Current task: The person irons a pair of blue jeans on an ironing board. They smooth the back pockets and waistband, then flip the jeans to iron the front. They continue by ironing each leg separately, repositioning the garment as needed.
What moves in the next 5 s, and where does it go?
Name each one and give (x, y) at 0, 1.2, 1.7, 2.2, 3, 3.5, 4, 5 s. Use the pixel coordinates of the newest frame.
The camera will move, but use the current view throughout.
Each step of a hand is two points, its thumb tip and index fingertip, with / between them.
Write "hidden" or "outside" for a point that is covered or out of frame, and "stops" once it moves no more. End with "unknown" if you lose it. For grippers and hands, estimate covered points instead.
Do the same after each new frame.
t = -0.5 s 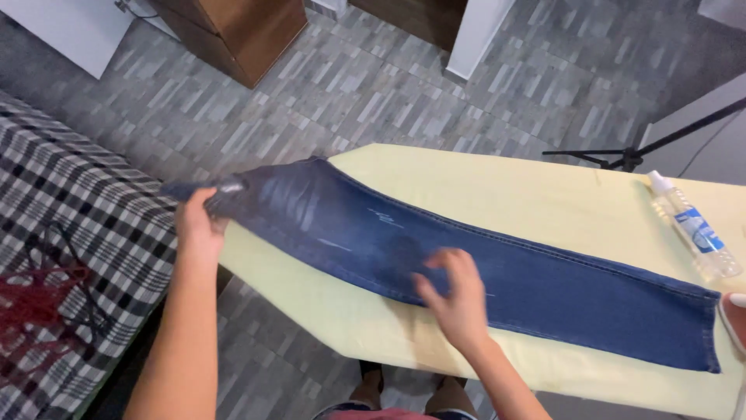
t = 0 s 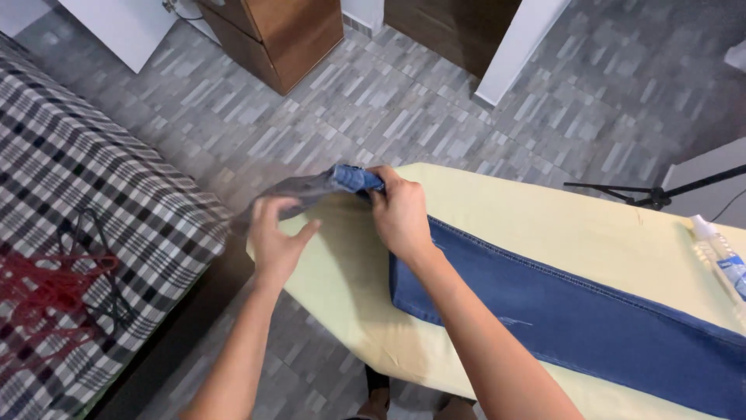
blue jeans: (472, 274) hidden outside (222, 182) outside (474, 71) (416, 293) (435, 295)
right hand: (372, 193)/(363, 176) (404, 257)/(408, 236) outside/(271, 418) (502, 356)/(502, 343) (737, 268)/outside outside outside outside

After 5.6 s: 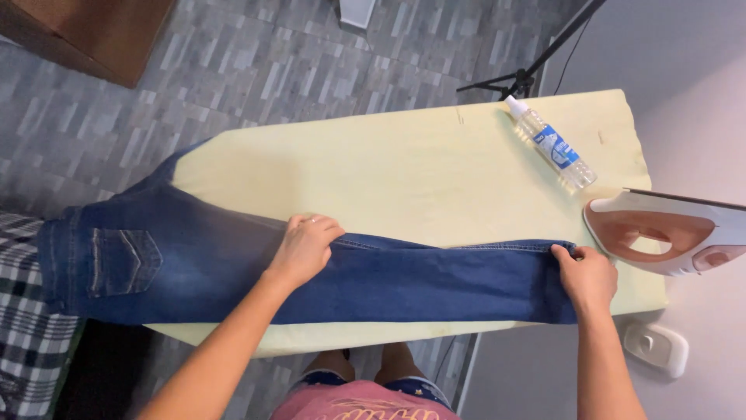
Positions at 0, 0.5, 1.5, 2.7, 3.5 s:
blue jeans: (315, 289) (324, 277) (316, 244) (306, 245) (315, 243)
left hand: (322, 245)/(340, 236) (336, 236)/(335, 235) (444, 204)/(439, 206) (346, 290)/(336, 273) (395, 290)/(388, 308)
right hand: (558, 246)/(568, 264) (574, 229)/(569, 233) (575, 260)/(585, 265) (386, 204)/(387, 202) (389, 191)/(406, 197)

